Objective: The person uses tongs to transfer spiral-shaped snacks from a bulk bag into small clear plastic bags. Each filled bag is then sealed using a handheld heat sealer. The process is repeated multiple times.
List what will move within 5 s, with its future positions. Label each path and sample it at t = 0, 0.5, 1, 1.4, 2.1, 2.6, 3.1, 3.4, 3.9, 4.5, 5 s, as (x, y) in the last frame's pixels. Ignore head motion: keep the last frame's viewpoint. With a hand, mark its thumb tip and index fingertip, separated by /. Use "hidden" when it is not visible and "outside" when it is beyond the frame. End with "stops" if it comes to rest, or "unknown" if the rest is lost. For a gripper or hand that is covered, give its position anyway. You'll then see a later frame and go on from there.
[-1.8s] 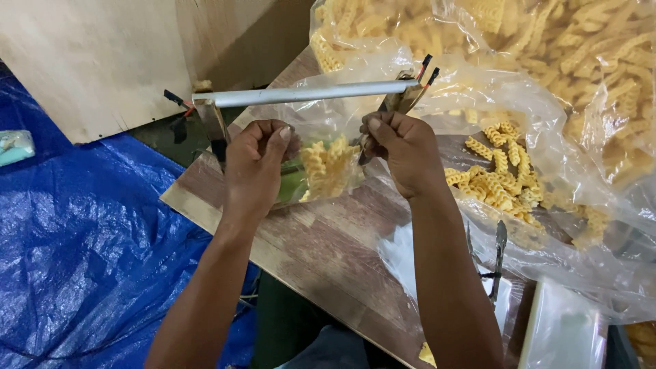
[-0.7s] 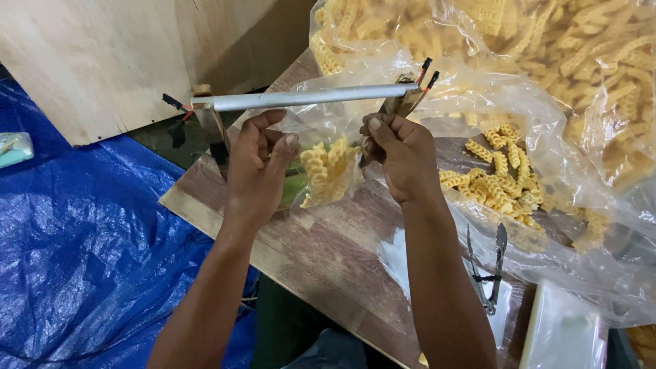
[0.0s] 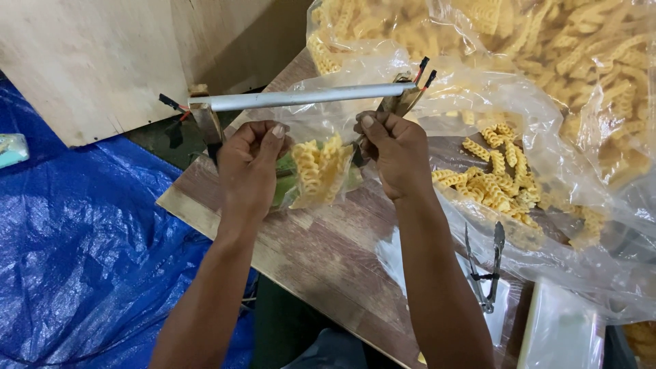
small clear bag filled with spiral snacks: (319, 167) (320, 164) (319, 164) (318, 162) (317, 161) (320, 180) (372, 272) (408, 361) outside outside outside
left hand: (276, 126)/(287, 131) (276, 121)/(288, 122) (275, 119)/(288, 119) (274, 119)/(287, 119) (275, 117)/(285, 118) (281, 140)/(288, 140) (336, 231)/(341, 228) (351, 298)/(351, 301) (388, 328)/(375, 340) (416, 339)/(407, 350) (408, 320)/(411, 311)
right hand: (369, 118)/(362, 122) (367, 115)/(361, 117) (366, 112)/(360, 115) (367, 113)/(362, 116) (366, 110)/(360, 115) (373, 134)/(364, 136) (418, 234)/(426, 213) (385, 298)/(383, 293) (414, 351)/(403, 336) (437, 361)/(438, 329) (466, 350)/(455, 344)

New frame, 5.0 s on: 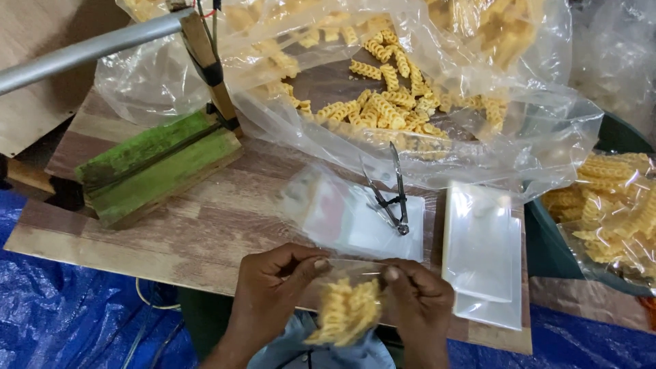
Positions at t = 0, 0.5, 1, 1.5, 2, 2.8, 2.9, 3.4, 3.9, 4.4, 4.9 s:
small clear bag filled with spiral snacks: (346, 305) (586, 230) stops
empty small clear plastic bag: hidden hidden (323, 211) (325, 216) (311, 219) (294, 212) (290, 209) (290, 223) (307, 214) (316, 219) (319, 219)
metal tongs with black tie: (391, 197) (391, 197) (391, 197) (391, 197) (391, 197) (391, 197) (391, 197) (391, 197) (391, 197) (390, 217) (385, 174)
left hand: (321, 263)/(327, 253) (291, 204)/(277, 183) (290, 200)/(292, 191) (298, 231)/(287, 239) (297, 269)/(283, 279) (296, 249)/(291, 253) (298, 252)/(293, 246) (299, 253)/(288, 235) (294, 264)/(297, 261) (294, 266)/(308, 242) (300, 272)/(315, 247)
right hand: (390, 270)/(381, 268) outside (530, 267)/(551, 264) (330, 267)/(343, 241) (290, 270)/(280, 259) (313, 255)/(310, 240) (301, 264)/(304, 231) (326, 254)/(313, 239) (327, 249)/(318, 244) (387, 236)/(426, 209) (390, 191)/(404, 164)

